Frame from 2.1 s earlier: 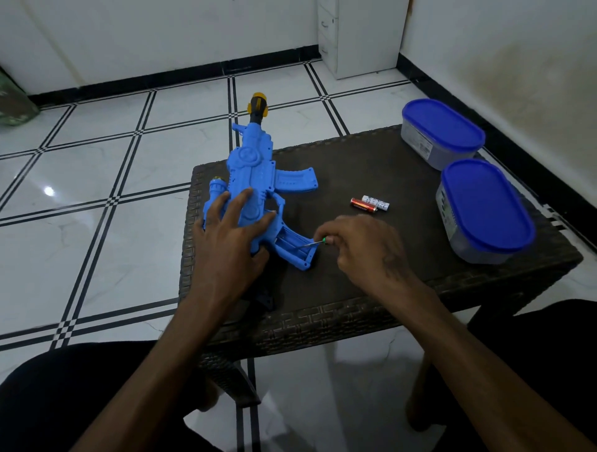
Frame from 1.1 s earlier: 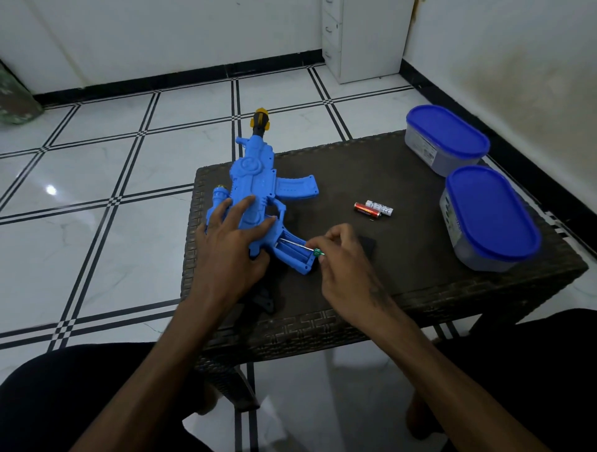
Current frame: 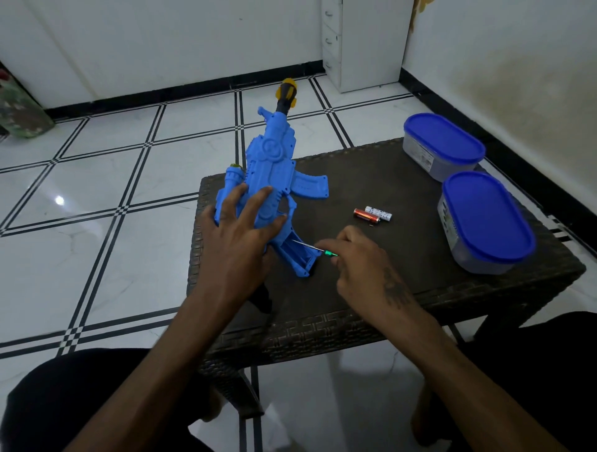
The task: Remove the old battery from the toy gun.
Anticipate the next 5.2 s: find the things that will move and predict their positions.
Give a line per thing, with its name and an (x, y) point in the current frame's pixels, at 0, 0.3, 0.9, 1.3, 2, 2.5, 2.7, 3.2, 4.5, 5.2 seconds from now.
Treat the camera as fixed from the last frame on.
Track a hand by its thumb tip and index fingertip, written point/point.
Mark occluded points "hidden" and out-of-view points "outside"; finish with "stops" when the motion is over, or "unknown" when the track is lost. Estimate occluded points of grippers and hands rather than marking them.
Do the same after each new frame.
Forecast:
blue toy gun: (266, 189) (261, 189) (259, 198) (256, 196) (259, 197) (259, 200) (257, 200) (262, 201) (261, 203) (259, 206)
green-handled screwdriver: (327, 253) (326, 259) (325, 265) (322, 261) (329, 261) (324, 264) (319, 267) (331, 263) stops
left hand: (261, 254)/(275, 221) (260, 255)/(273, 222) (267, 260)/(276, 225) stops
right hand: (337, 260)/(312, 241) (334, 264)/(311, 246) (333, 267)/(316, 256) (335, 265)/(309, 253) (341, 263)/(316, 253) (331, 264)/(309, 257) (329, 274)/(308, 263) (345, 269)/(315, 261) (346, 271)/(317, 264) (342, 267)/(319, 255)

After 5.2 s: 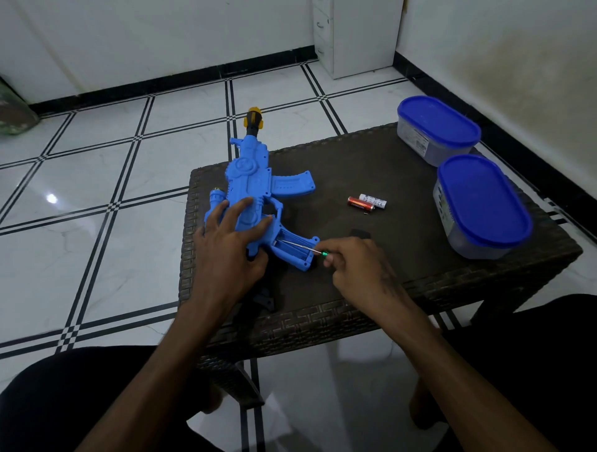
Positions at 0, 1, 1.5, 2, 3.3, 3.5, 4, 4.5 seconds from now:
blue toy gun: (249, 197) (247, 198) (247, 195) (247, 192) (246, 186) stops
green-handled screwdriver: (323, 253) (315, 259) (320, 243) (323, 249) (303, 249) (312, 251) stops
right hand: (337, 257)/(313, 245) (323, 262)/(309, 254) (334, 247)/(316, 250) (336, 252)/(311, 246) (305, 261)/(302, 251) (318, 264)/(314, 258) (319, 243)/(307, 250) (319, 245)/(303, 247)

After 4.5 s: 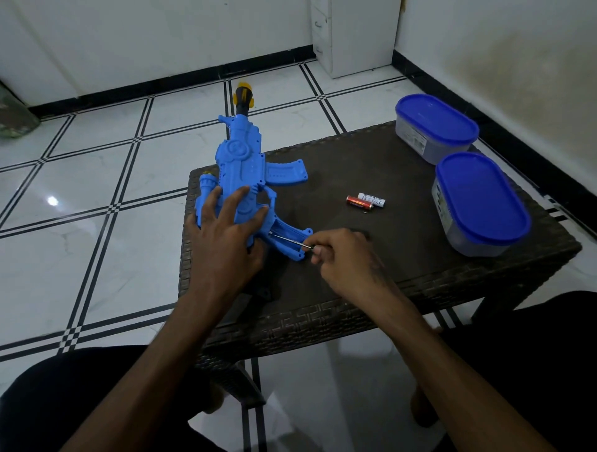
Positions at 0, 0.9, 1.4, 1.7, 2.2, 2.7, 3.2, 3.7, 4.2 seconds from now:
blue toy gun: (243, 185) (244, 187) (241, 192) (241, 195) (238, 197) (244, 194) (245, 201) (243, 209) (244, 209)
green-handled screwdriver: (310, 248) (292, 204) (285, 206) (278, 205) (272, 201) (282, 203) (301, 206) (308, 204) (302, 216)
left hand: (257, 248)/(261, 213) (259, 247)/(262, 216) (257, 247)/(262, 218) (256, 251)/(261, 220) (255, 249)/(260, 221) (258, 248)/(264, 219) (260, 252)/(266, 221) (261, 245)/(265, 235) (264, 246)/(258, 234)
right hand: (318, 244)/(301, 247) (269, 234)/(287, 210) (268, 237)/(279, 214) (272, 239)/(272, 217) (270, 240)/(268, 220) (282, 242)/(279, 219) (292, 244)/(298, 219) (312, 213)/(308, 201) (304, 215)/(305, 212)

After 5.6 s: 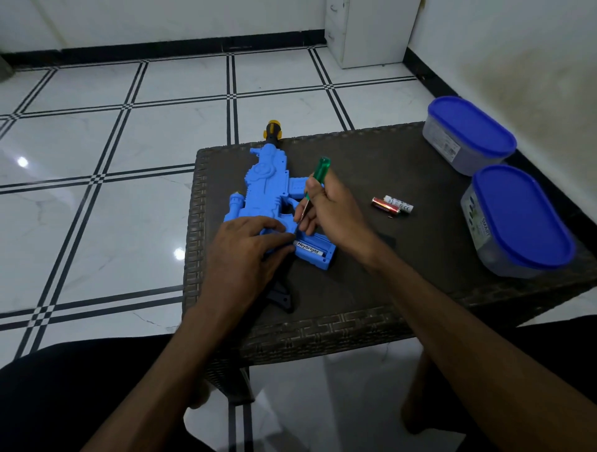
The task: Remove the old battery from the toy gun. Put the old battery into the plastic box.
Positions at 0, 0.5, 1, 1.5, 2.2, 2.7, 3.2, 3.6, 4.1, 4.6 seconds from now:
green-handled screwdriver: (312, 193) (311, 186) (332, 209) (394, 185) (432, 177) (435, 203) (438, 228) stops
white Hybright battery: (310, 249) (310, 249) (309, 245) (369, 207) (412, 229) stops
clear plastic box: (461, 149) (461, 149) (461, 149) (461, 149) (461, 149) (472, 153) (459, 161) (412, 173) stops
blue oval lid: (472, 126) (472, 126) (472, 126) (472, 126) (472, 126) (487, 133) (474, 142) (428, 148) (415, 148) (415, 134)
left hand: (290, 246)/(289, 235) (292, 246)/(291, 237) (287, 244)/(293, 234) (283, 243)/(292, 230) (387, 153)/(398, 147) (440, 160)/(488, 112) (443, 167)/(485, 119) (417, 172)/(413, 126) (416, 172)/(393, 125) (425, 150)/(395, 121)
right hand: (309, 177)/(305, 189) (310, 165)/(304, 178) (314, 224)/(325, 216) (359, 208)/(378, 187) (438, 210)/(437, 182) (417, 221)/(422, 201) (451, 192)/(453, 187) (469, 154)/(475, 144) (429, 151)/(457, 146) (444, 113)/(442, 132)

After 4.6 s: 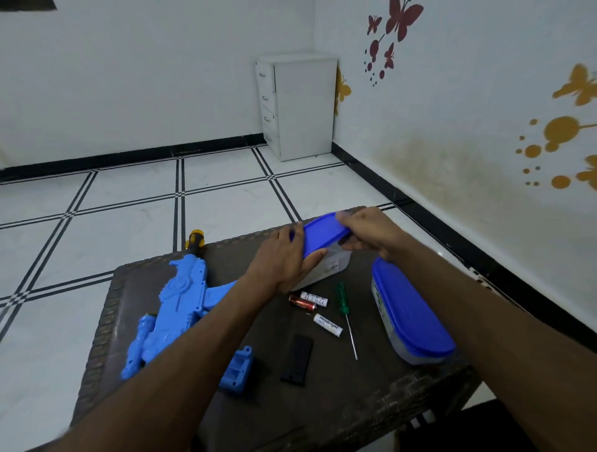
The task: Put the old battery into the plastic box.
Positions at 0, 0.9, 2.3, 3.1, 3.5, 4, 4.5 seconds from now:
white Hybright battery: (327, 324) hidden (320, 299) hidden hidden hidden hidden
red battery: (302, 303) (299, 300) (307, 260) hidden hidden hidden hidden
clear plastic box: (320, 265) (309, 260) (309, 260) (323, 265) stops
blue oval lid: (315, 234) (225, 255) (256, 238) (315, 244) (318, 244) (315, 244) (324, 242)
left hand: (323, 249)/(300, 222) (230, 271)/(203, 237) (264, 253)/(235, 225) (324, 263)/(299, 225) (325, 263)/(304, 227) (328, 265)/(303, 228) (301, 252)/(296, 254)
right hand: (336, 214)/(341, 228) (302, 306)/(304, 290) (319, 297)/(317, 289) (345, 230)/(340, 221) (350, 236)/(344, 223) (344, 238)/(342, 228) (356, 227)/(355, 227)

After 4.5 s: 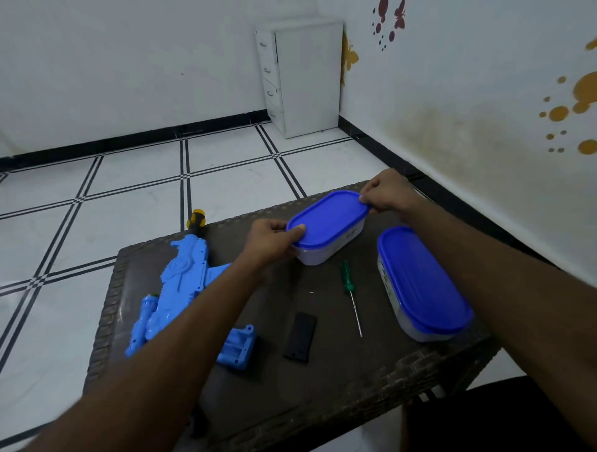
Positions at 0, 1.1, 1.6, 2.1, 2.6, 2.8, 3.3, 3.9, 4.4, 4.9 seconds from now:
clear plastic box: (329, 241) (358, 225) stops
blue oval lid: (327, 218) (357, 199) stops
clear plastic box: (417, 299) (417, 299) (410, 305) (413, 299) (418, 289) (419, 295) (412, 290) (412, 291) (420, 282) (414, 267)
blue oval lid: (424, 279) (424, 279) (416, 282) (422, 277) (425, 261) (426, 269) (415, 261) (413, 258) (422, 248) (411, 252)
left hand: (303, 228)/(298, 231) (334, 228)/(328, 238) (381, 284)/(376, 253) (385, 280)/(384, 242) (430, 293)/(386, 264) (428, 295)/(377, 289) (455, 306)/(385, 257) (448, 305)/(398, 289) (454, 296)/(380, 226) (428, 287)/(381, 235)
right hand: (361, 201)/(360, 202) (401, 224)/(398, 214) (412, 257)/(395, 212) (454, 279)/(457, 282) (409, 217)/(404, 213) (427, 237)/(448, 238) (392, 236)/(416, 234) (393, 223)/(413, 214) (413, 203)/(432, 214) (446, 195)/(433, 227)

